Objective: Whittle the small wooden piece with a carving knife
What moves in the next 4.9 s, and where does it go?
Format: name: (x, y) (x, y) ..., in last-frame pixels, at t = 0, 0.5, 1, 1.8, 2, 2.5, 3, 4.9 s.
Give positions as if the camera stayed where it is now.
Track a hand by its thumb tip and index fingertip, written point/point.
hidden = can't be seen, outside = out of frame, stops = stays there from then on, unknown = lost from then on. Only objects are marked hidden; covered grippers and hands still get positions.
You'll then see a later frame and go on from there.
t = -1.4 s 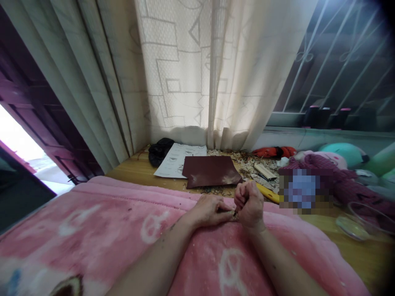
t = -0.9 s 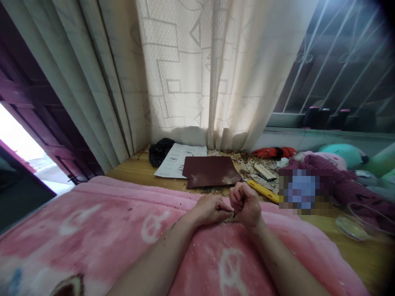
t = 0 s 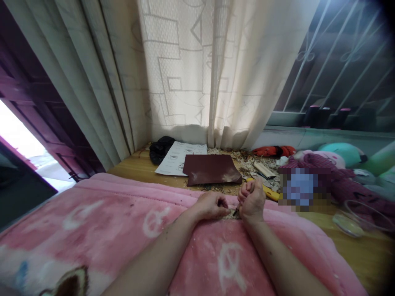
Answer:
right hand: (261, 179)/(251, 190) (252, 175)/(245, 188) (256, 177)/(247, 188) (240, 171)/(238, 187) (243, 172)/(241, 188) (262, 173)/(252, 185) (264, 175)/(252, 186) (243, 181)/(238, 194)

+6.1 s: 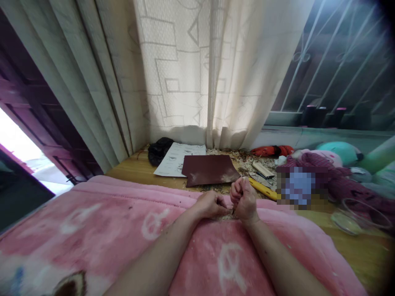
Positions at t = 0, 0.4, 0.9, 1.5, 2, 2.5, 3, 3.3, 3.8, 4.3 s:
right hand: (245, 179)/(240, 192) (255, 179)/(245, 189) (230, 178)/(229, 192) (253, 177)/(244, 187) (238, 173)/(234, 187) (251, 172)/(246, 184) (257, 174)/(248, 184) (257, 175)/(247, 184) (252, 176)/(244, 186) (244, 177)/(237, 189)

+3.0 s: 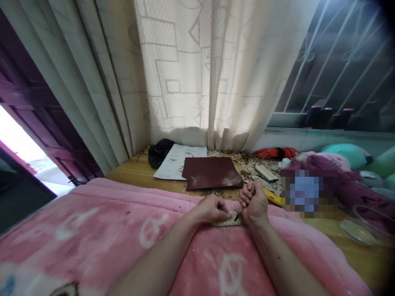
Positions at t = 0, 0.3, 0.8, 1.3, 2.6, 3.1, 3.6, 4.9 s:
right hand: (260, 178)/(252, 189) (261, 179)/(250, 189) (256, 180)/(247, 191) (247, 182)/(240, 194) (252, 179)/(245, 192) (258, 182)/(250, 193) (253, 175)/(248, 188) (255, 178)/(246, 190)

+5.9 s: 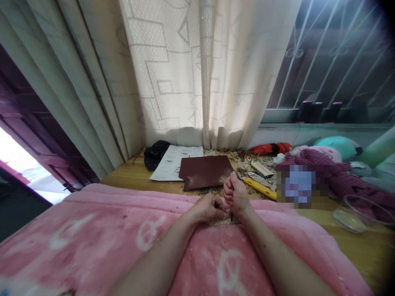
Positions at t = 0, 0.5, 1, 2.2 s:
small carving knife: (232, 210) (238, 205) (236, 206) (235, 206)
right hand: (235, 172)/(231, 187) (250, 172)/(244, 185) (252, 173)/(245, 185) (246, 172)/(242, 186)

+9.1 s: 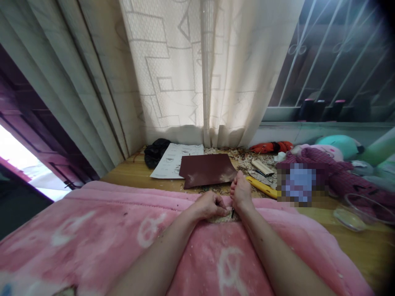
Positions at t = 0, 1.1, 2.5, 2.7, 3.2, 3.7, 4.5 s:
small carving knife: (234, 207) (235, 204) (232, 208) (233, 208) (235, 208) (236, 207) (241, 203)
left hand: (230, 214)/(224, 214) (230, 213)/(224, 214) (229, 214)/(227, 214) (229, 215)/(226, 214) (231, 215)/(225, 214) (230, 213)/(224, 215) (233, 224)/(229, 212)
right hand: (241, 171)/(237, 183) (248, 170)/(242, 184) (232, 175)/(234, 192) (236, 172)/(235, 188) (244, 172)/(238, 187) (246, 171)/(241, 184) (259, 171)/(252, 184)

